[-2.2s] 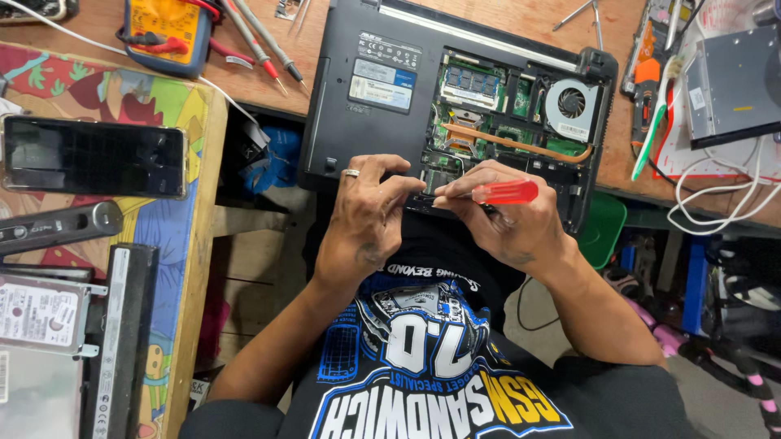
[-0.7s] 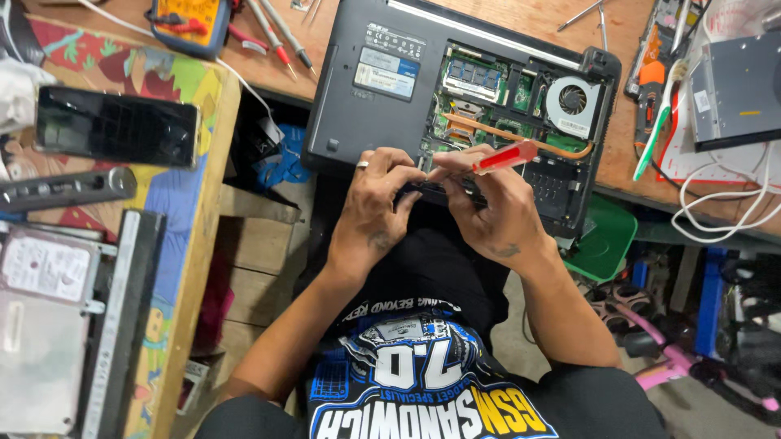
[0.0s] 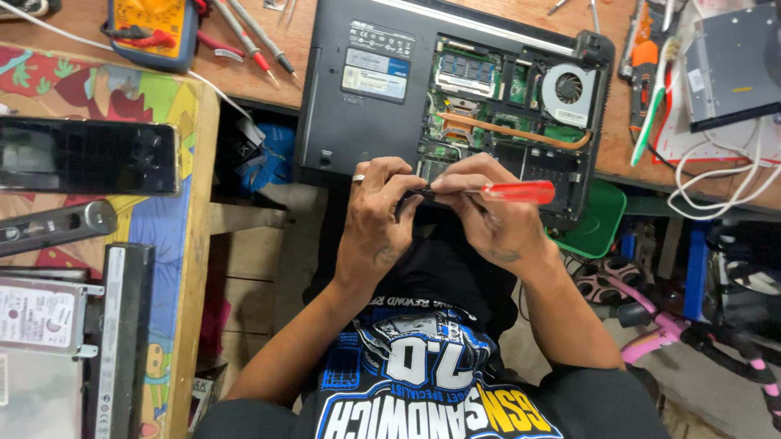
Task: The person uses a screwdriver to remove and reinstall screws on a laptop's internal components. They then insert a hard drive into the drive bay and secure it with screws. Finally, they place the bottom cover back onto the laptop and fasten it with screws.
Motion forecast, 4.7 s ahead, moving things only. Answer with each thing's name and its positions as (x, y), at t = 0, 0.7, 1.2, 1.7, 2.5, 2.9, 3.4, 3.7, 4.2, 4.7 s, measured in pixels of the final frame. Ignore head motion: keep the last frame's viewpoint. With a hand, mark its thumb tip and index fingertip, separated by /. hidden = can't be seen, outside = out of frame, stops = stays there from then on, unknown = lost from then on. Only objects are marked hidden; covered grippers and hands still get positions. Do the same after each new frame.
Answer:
red-handled screwdriver: (486, 191) (457, 211) (457, 208) (462, 206) (483, 207) (497, 190) (503, 184) (516, 184) (534, 187) (604, 181)
left hand: (419, 199)/(420, 183) (420, 197)/(421, 187) (427, 201)/(425, 188) (430, 200)/(430, 188) (428, 198)/(425, 184) (426, 200)/(425, 180) (425, 202)/(422, 181) (425, 202)/(422, 181) (436, 199)/(426, 184) (401, 181)/(394, 173)
right hand: (447, 191)/(438, 179) (446, 209)/(436, 189) (431, 207)/(436, 183) (450, 202)/(449, 186) (441, 199)/(448, 189) (465, 191)/(457, 162) (467, 185)/(461, 161) (471, 183)/(469, 159) (479, 184)/(479, 161) (527, 179)/(541, 157)

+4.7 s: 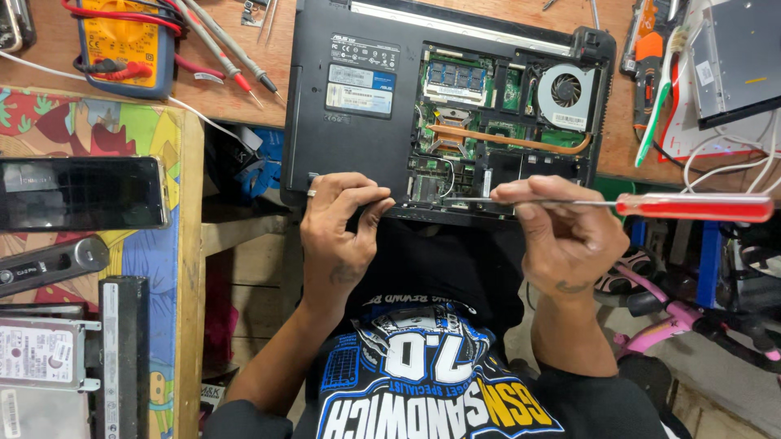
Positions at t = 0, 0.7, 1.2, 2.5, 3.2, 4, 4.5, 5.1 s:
red-handled screwdriver: (608, 204) (567, 216) (586, 205) (556, 172) (559, 177) (562, 214) (570, 221) (568, 223)
left hand: (390, 200)/(382, 193) (401, 206)/(392, 201) (394, 201)/(390, 192) (376, 193)/(374, 178) (391, 202)/(381, 193) (406, 217)/(407, 203) (410, 221)/(412, 209) (427, 217)/(429, 207)
right hand: (524, 199)/(539, 175) (486, 208)/(499, 192) (511, 200)/(525, 180) (490, 182)/(503, 163) (496, 189)/(509, 168) (487, 215)/(499, 193) (490, 221)/(502, 205) (495, 219)/(500, 200)

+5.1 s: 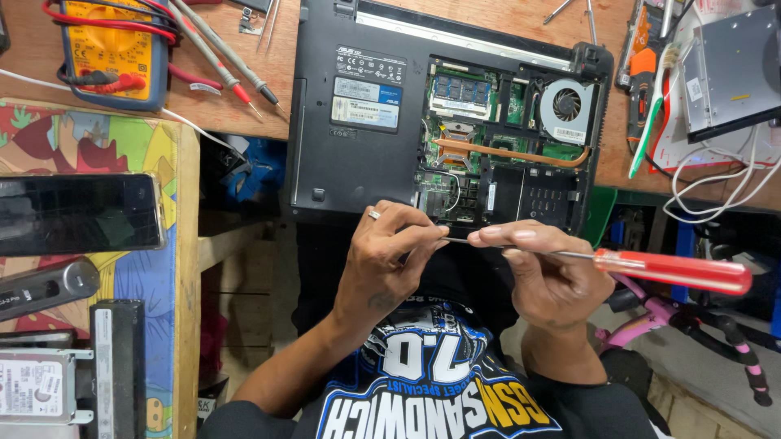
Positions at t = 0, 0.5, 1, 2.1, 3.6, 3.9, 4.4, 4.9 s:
red-handled screwdriver: (592, 257) (559, 257) (543, 245) (494, 252) (544, 230) (649, 240) (636, 202) outside
left hand: (442, 240)/(444, 231) (440, 235)/(439, 225) (433, 241)/(438, 219) (430, 235)/(432, 223) (432, 230)/(427, 228) (438, 194)/(421, 197) outside outside
right hand: (515, 248)/(522, 230) (489, 242)/(497, 233) (478, 237)/(487, 228) (454, 241)/(451, 232) (483, 234)/(485, 213) (571, 231)/(589, 208) (576, 194)/(592, 173) (587, 34)/(578, 23)

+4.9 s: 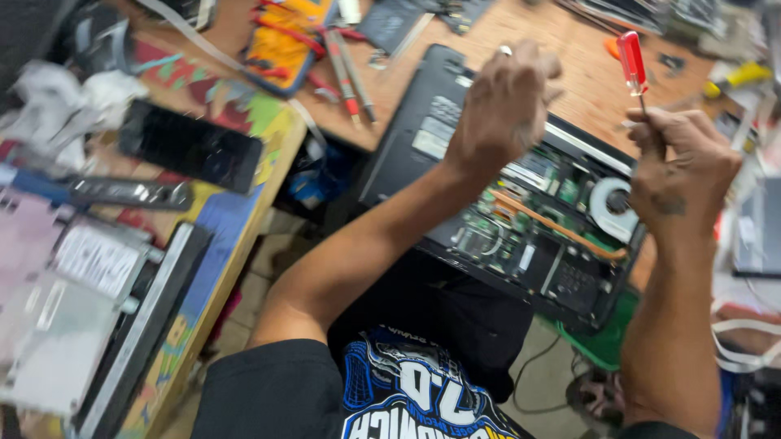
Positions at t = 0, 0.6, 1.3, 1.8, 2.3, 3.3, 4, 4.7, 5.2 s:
red-handled screwdriver: (642, 100) (555, 97) (582, 108) stops
hard drive in metal caddy: (98, 260) (98, 260) (43, 235) (490, 234) (585, 272) (608, 325) (583, 278) stops
left hand: (561, 84)/(551, 70) (139, 250)/(66, 234) (108, 239)/outside (530, 280)/(492, 211) (569, 254)/(576, 238) (565, 270)/(574, 221) (526, 250)/(543, 239) stops
right hand: (642, 131)/(636, 121) (576, 119)/(583, 111) (574, 114)/(585, 102) (509, 284)/(522, 235) (602, 279)/(614, 249) (625, 392)/(631, 329) (586, 323)/(603, 282) stops

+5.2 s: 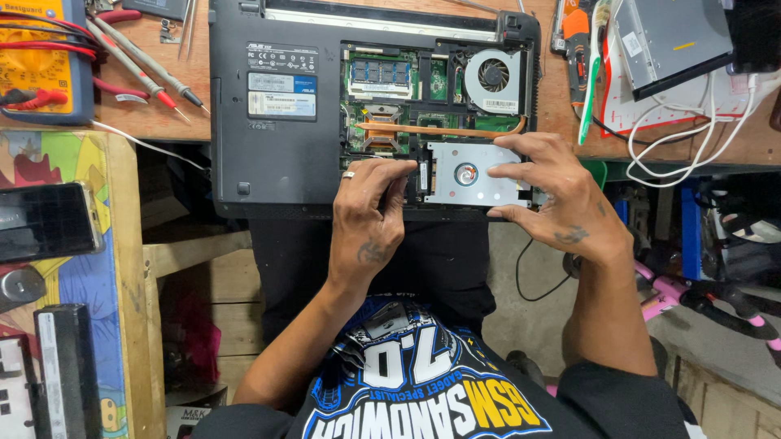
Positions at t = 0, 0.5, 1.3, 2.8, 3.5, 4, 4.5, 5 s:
left hand: (404, 178)/(411, 161) (405, 179)/(412, 162) (402, 180)/(411, 164) (439, 221)/(436, 172) (448, 231)/(472, 193) (440, 227)/(465, 187) (435, 221)/(459, 183) (442, 215)/(452, 181)
right hand: (495, 217)/(491, 170) (496, 216)/(490, 171) (493, 216)/(489, 172) (478, 224)/(491, 178) outside outside outside outside

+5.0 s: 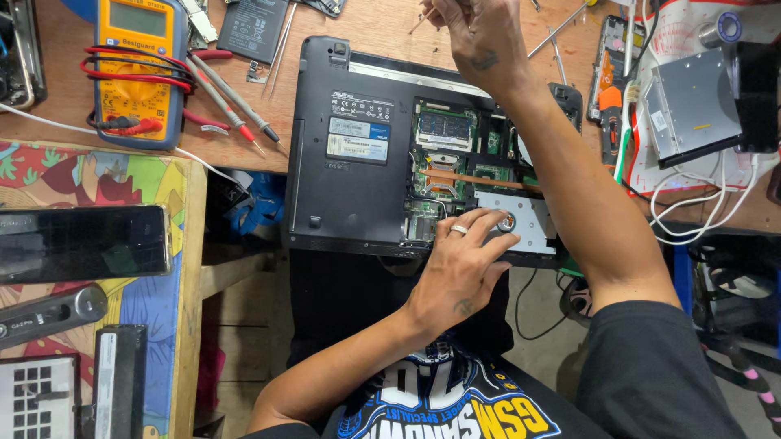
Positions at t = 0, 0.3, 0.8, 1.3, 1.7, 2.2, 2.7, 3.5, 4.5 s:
red-handled screwdriver: (439, 4) (477, 16) (695, 164) (715, 194) (663, 205) (583, 245) (563, 250) (564, 269) (564, 266)
tiny dark screw: (409, 34) (432, 45) (501, 175) (535, 204) (528, 214) (504, 252) (496, 259) (497, 264) hidden
left hand: (501, 268)/(516, 239) (480, 220)/(479, 194) (497, 184)/(489, 155) (523, 207)/(523, 198) (513, 212)/(518, 208) (485, 255)/(502, 248) (475, 266)/(494, 257) (456, 256)/(472, 243) (487, 265)/(512, 254)
right hand: outside/(430, 3) (484, 4)/(466, 4) (591, 165)/(597, 150) (610, 199)/(610, 187) (575, 203)/(588, 200) (535, 245)/(541, 243) (524, 255)/(525, 253) (516, 265)/(529, 262) (518, 272)/(520, 253)

